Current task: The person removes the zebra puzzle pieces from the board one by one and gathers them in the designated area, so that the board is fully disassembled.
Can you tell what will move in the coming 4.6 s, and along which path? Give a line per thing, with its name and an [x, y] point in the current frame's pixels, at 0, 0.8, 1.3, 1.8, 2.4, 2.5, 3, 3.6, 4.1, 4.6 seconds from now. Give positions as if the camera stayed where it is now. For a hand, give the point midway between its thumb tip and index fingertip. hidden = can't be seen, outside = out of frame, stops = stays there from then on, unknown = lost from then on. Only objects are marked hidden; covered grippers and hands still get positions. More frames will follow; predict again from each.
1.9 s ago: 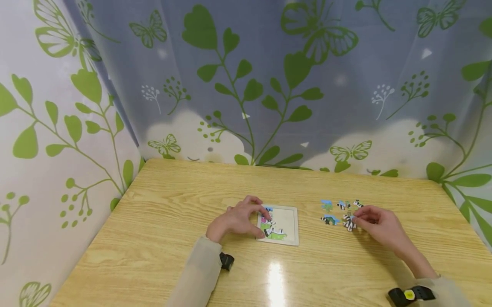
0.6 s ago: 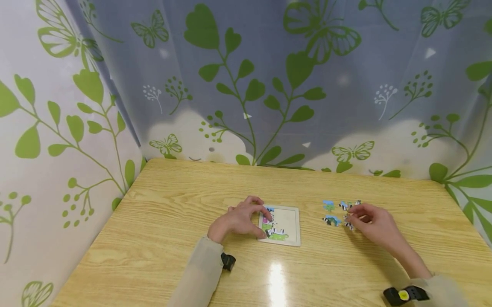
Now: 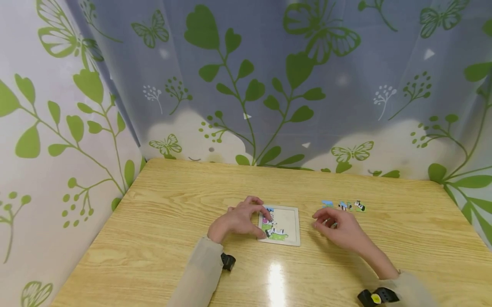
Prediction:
zebra legs and grass puzzle piece: [279, 235] [279, 235] [279, 235] [278, 234] [278, 234] [277, 234] [278, 234] [279, 233] [288, 232] [302, 233]
right hand: [310, 218] [284, 229] [280, 232] [280, 232] [280, 232] [280, 231] [280, 231] [283, 230] [291, 226] [305, 227]

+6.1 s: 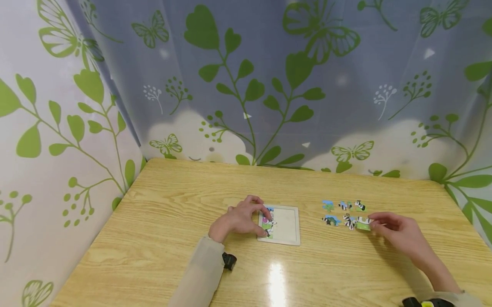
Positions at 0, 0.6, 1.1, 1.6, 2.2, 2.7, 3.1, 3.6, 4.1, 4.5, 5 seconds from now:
left hand: [268, 224] [268, 224] [267, 223] [267, 218] [266, 211] stops
right hand: [363, 216] [365, 215] [364, 212] [358, 211] [324, 206] [299, 206] [284, 209] [275, 211] stops

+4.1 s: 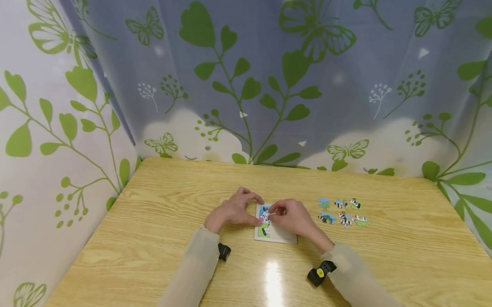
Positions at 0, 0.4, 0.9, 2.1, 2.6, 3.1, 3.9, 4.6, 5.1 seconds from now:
blue sky and zebra ear puzzle piece: [264, 211] [264, 210] [264, 210] [284, 211] [304, 217] [320, 230] [328, 235] stops
right hand: [268, 212] [268, 212] [268, 211] [286, 210] [305, 217] [321, 228] [329, 232] [314, 223] [293, 218]

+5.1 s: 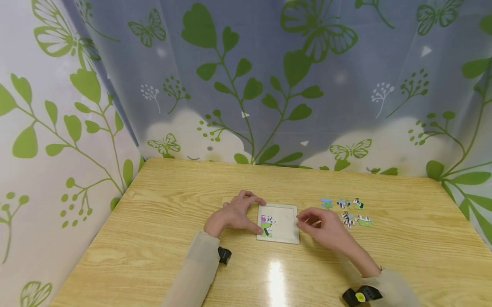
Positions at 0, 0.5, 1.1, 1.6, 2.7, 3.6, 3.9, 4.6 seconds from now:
pink zebra muzzle puzzle piece: [268, 219] [268, 219] [268, 219] [266, 219] [268, 218] [287, 216] [302, 217] [333, 227]
right hand: [295, 218] [277, 215] [269, 218] [269, 218] [271, 215] [291, 213] [304, 214] [334, 223]

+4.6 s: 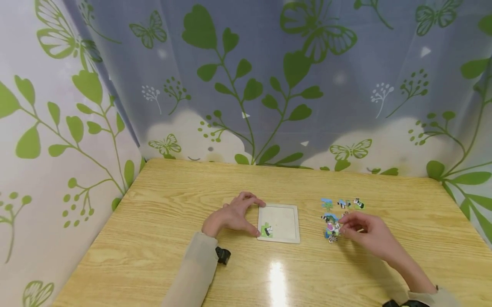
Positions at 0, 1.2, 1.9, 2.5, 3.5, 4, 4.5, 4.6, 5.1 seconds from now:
pink zebra muzzle puzzle piece: [333, 227] [352, 236] hidden hidden [352, 237] stops
green grass corner puzzle piece: [266, 230] [266, 230] [266, 230] [266, 230] [266, 230] [266, 231] [267, 230] [269, 229] [288, 227]
right hand: [334, 223] [350, 230] [331, 220] [302, 221] [271, 225] [269, 228] [272, 225] [274, 225] [291, 222]

